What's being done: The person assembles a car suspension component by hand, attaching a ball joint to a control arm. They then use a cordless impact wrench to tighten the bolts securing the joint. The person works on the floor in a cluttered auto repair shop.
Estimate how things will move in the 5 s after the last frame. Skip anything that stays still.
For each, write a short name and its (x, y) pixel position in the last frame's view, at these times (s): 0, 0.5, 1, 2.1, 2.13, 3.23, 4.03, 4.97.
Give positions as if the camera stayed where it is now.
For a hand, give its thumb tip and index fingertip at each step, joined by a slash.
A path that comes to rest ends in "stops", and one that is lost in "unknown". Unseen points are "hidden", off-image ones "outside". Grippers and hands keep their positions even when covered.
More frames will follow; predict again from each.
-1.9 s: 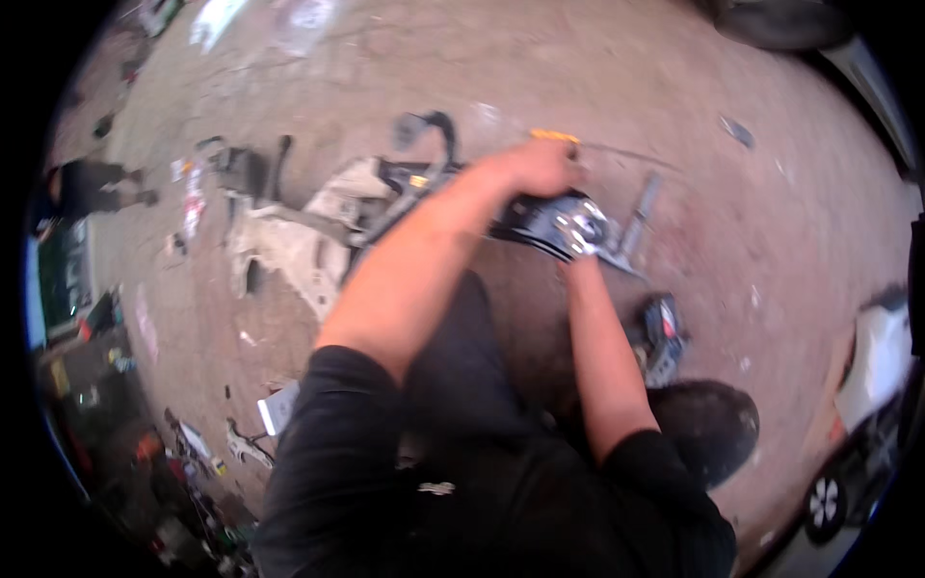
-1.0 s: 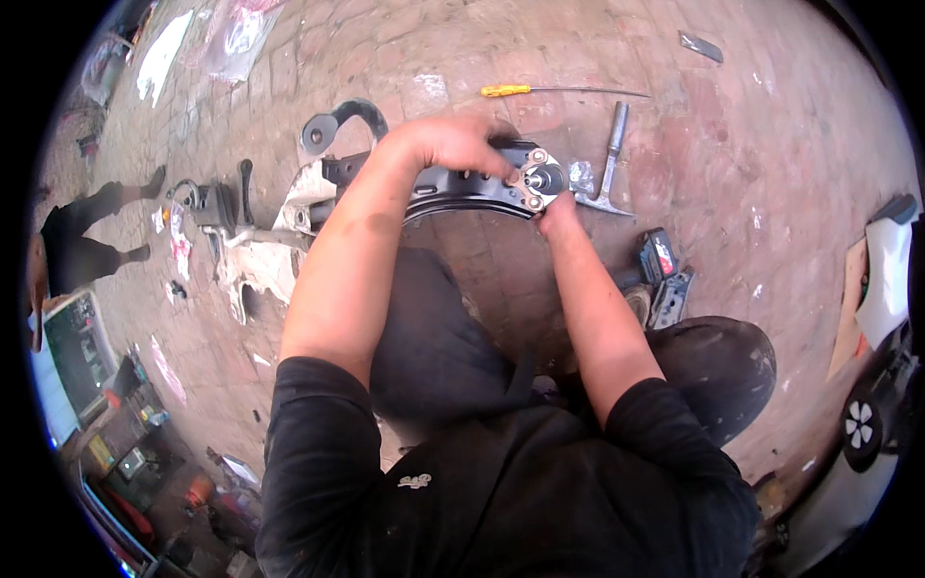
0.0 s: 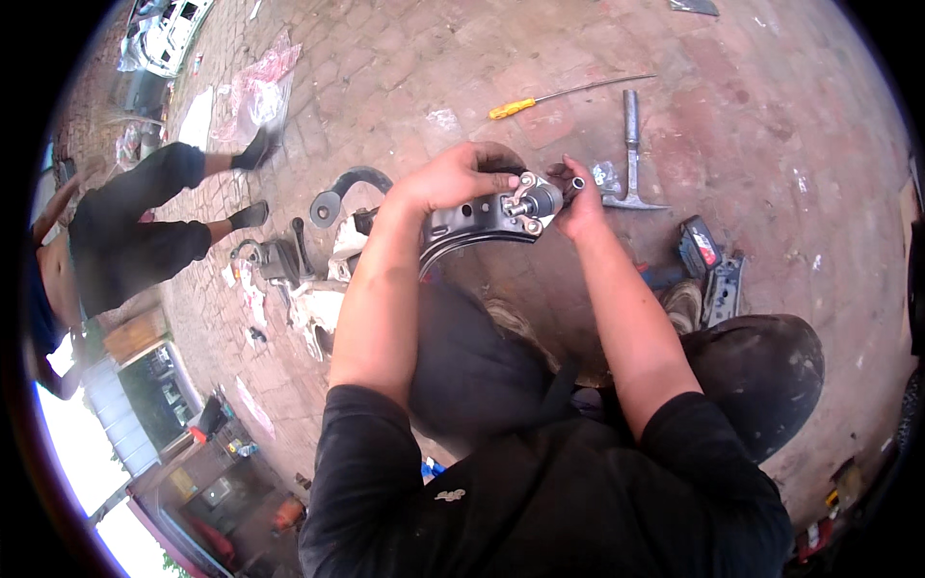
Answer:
black control arm with ball joint: (465, 218) (463, 217) (433, 239) stops
deep metal socket: (572, 189) (560, 185) (582, 323) hidden hidden hidden hidden (156, 293)
left hand: (518, 183)/(519, 172) (457, 116)/(440, 156) (459, 245)/(458, 267) outside outside (364, 556)/(373, 553) (237, 443)/(244, 444) (171, 327)/(175, 326)
right hand: (567, 156)/(553, 169) (555, 171)/(544, 180) (583, 296)/(577, 311) (806, 469)/(816, 461) (804, 473)/(814, 467) (324, 436)/(346, 436) (210, 362)/(218, 374) (149, 293)/(165, 303)

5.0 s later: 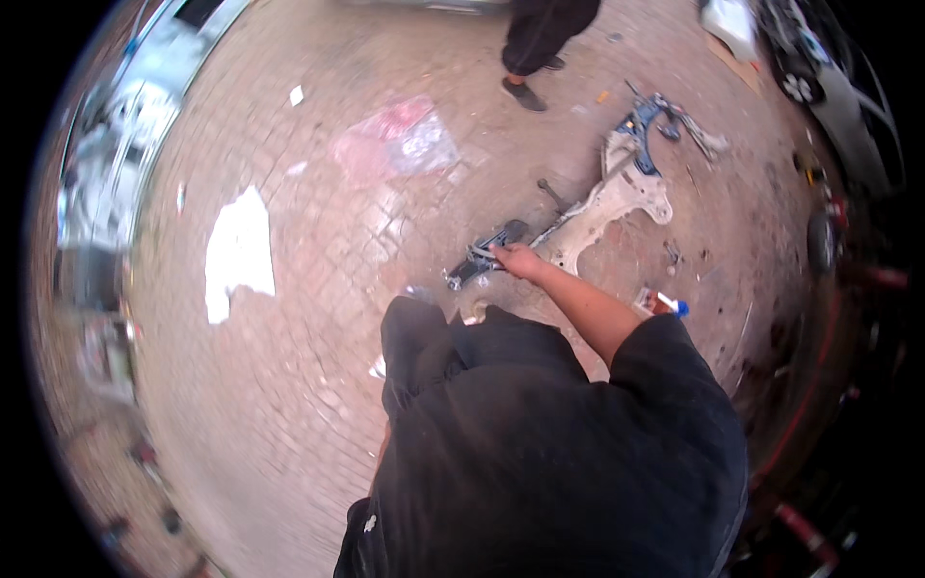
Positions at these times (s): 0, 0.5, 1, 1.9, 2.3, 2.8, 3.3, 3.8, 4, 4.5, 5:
black control arm with ball joint: (484, 257) (484, 257) (484, 257) (484, 257) (494, 258) (492, 255) (497, 257) (496, 249) (498, 249) (498, 251) (497, 242)
deep metal socket: (490, 251) (496, 348) (412, 385) (429, 305) (451, 306) (458, 296) (462, 299) (467, 293) stops
left hand: (403, 414)/(402, 415) (326, 236)/(327, 240) (411, 253)/(410, 249) (442, 270)/(437, 265) (472, 271)/(458, 256) (473, 266)/(461, 261) (473, 267)/(469, 273) (475, 267)/(466, 269) (478, 268)/(468, 267) (477, 263)/(470, 268) (478, 258)/(468, 261)
right hand: (489, 247)/(498, 265) (494, 337)/(491, 354) (412, 374)/(405, 386) (432, 299)/(428, 297) (455, 296)/(450, 297) (458, 290)/(457, 289) (460, 295)/(457, 294) (462, 291)/(461, 290) (464, 292)/(462, 291) (464, 287)/(459, 284) (463, 288)/(469, 287)

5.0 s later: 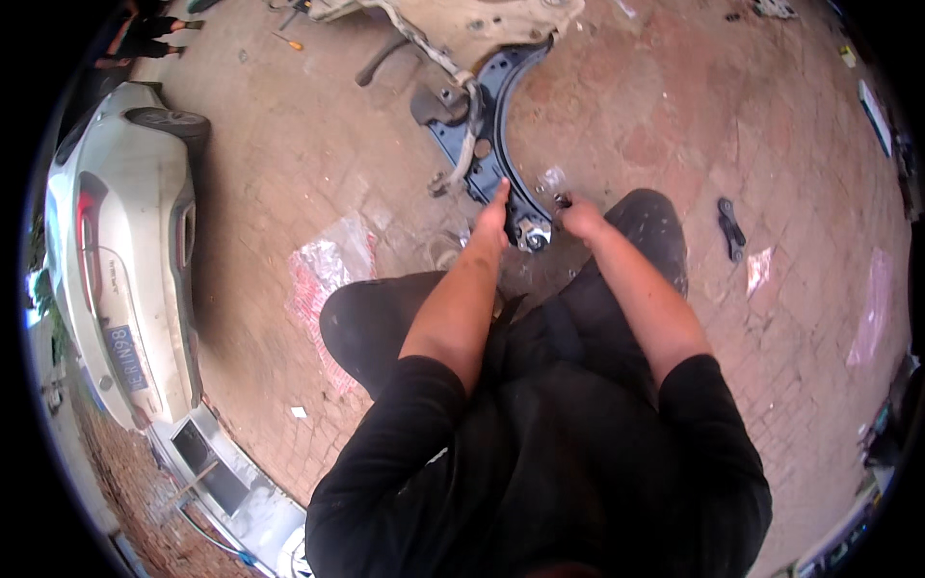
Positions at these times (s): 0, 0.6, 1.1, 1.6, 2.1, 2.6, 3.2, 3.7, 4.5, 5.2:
black control arm with ball joint: (486, 144) (493, 142) (493, 138) (473, 122) (481, 119) (484, 99) (484, 116) (491, 131) (483, 142) (477, 137)
deep metal socket: (562, 202) (566, 223) (569, 220) hidden hidden hidden hidden hidden hidden hidden
beige car subframe with sway bar: (455, 20) hidden hidden outside outside outside outside (398, 10) hidden hidden
left hand: (511, 178)/(520, 198) (508, 176)/(515, 194) (511, 176)/(522, 193) (493, 168)/(511, 185) (491, 163)/(509, 184) (496, 152)/(509, 177) (483, 171)/(468, 205) (486, 191)/(461, 222) (481, 189)/(450, 218) (475, 191)/(450, 220)
right hand: (562, 211)/(563, 202) (557, 212)/(555, 223) (553, 196)/(558, 218) (521, 212)/(523, 223) (518, 220)/(518, 229) (529, 202)/(533, 220) (536, 210)/(547, 230) (537, 229)/(540, 241) (532, 230)/(536, 242) (529, 229)/(537, 241)

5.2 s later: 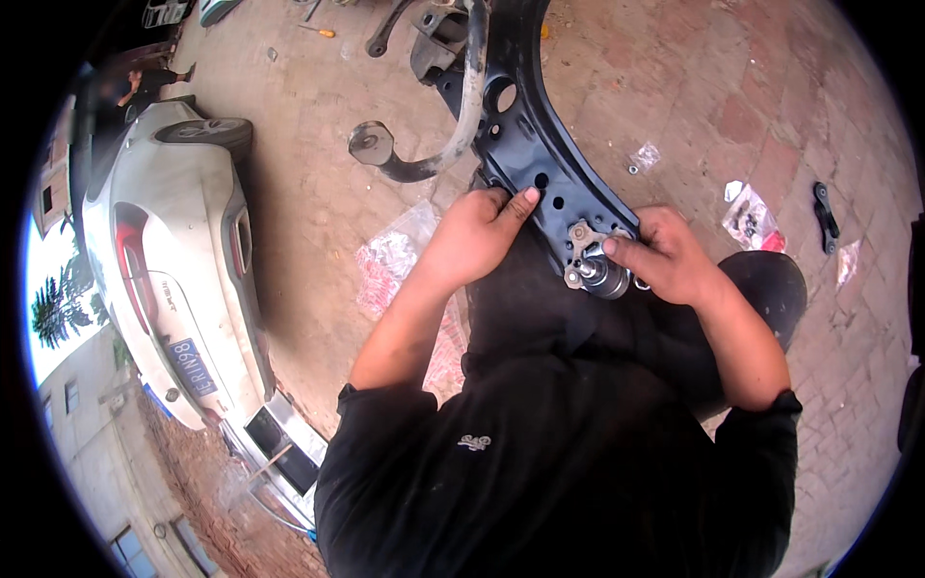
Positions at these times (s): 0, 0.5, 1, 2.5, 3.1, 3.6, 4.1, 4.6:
black control arm with ball joint: (523, 118) (532, 75) (528, 102) (534, 92) (562, 82) (558, 85) (544, 86) (524, 91)
deep metal socket: hidden hidden (662, 219) (631, 240) (630, 245) (616, 238) (615, 243) (628, 246)
left hand: (532, 191)/(505, 227) (611, 141)/(596, 130) (629, 179)/(604, 179) (614, 178)/(589, 181) (609, 176)/(587, 176) (613, 176)/(590, 177) (613, 180)/(594, 181) (622, 182)/(599, 181)
right hand: (608, 244)/(618, 257) (612, 244)/(616, 253) (674, 210)/(645, 219) (646, 244)/(635, 220) (648, 251)/(638, 234) (607, 246)/(624, 229) (610, 253)/(620, 247) (604, 249)/(616, 237)

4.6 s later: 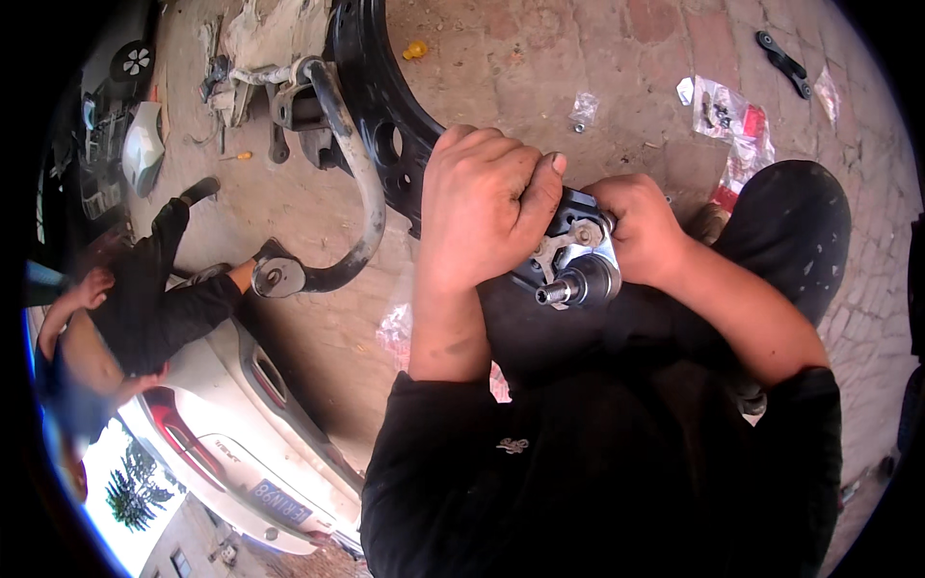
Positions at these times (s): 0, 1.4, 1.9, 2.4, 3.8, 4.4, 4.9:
deep metal socket: (607, 221) hidden hidden (609, 215) (605, 225) (606, 223) (588, 225)
beige car subframe with sway bar: (267, 46) (263, 47) (268, 41) (280, 39) (313, 15) stops
right hand: (583, 239)/(589, 218) (570, 251)/(584, 213) (592, 223)/(599, 203) (601, 222)/(604, 201) (597, 237)/(608, 207) (593, 249)/(590, 215) (585, 239)/(578, 206)

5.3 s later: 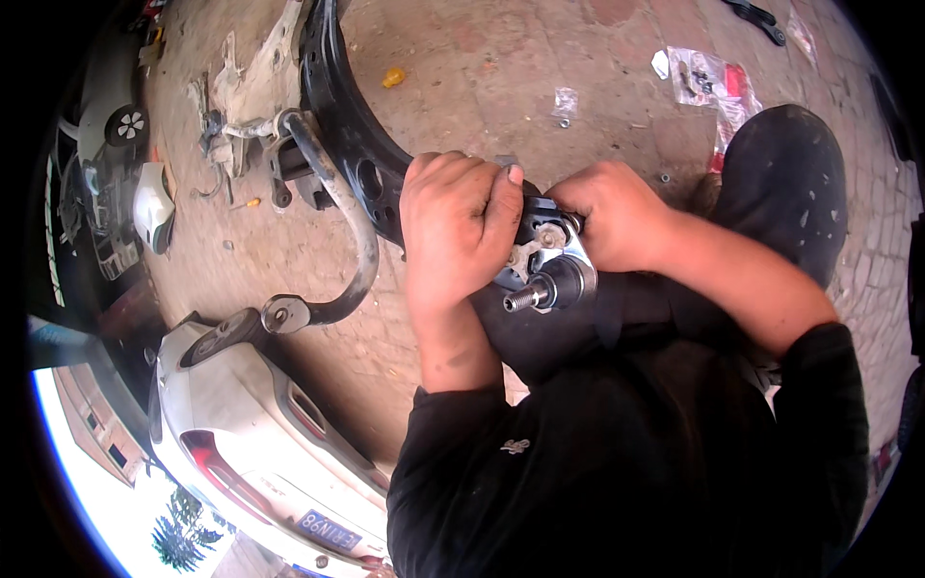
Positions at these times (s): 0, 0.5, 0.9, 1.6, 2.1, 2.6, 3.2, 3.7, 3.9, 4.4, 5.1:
black control arm with ball joint: (369, 159) (365, 168) (365, 164) (367, 163) (366, 161) (365, 165) (366, 166) (351, 157) (344, 148) (343, 152) (351, 148)
deep metal socket: (575, 223) hidden hidden hidden hidden (599, 217) (580, 211) (592, 218) (585, 217) hidden hidden
beige car subframe with sway bar: (260, 90) (244, 106) (242, 102) (241, 99) (237, 98) (236, 102) (233, 103) (226, 90) (229, 78) (214, 85) (225, 83)
right hand: (563, 238)/(564, 218) (559, 231)/(564, 210) (579, 254)/(577, 236) (562, 238)/(547, 192) (588, 255)/(576, 236) (582, 225)/(564, 195) (569, 232)/(576, 212) (577, 228)/(563, 209) (578, 226)/(564, 201) (566, 232)/(564, 219) (552, 259)/(561, 218)

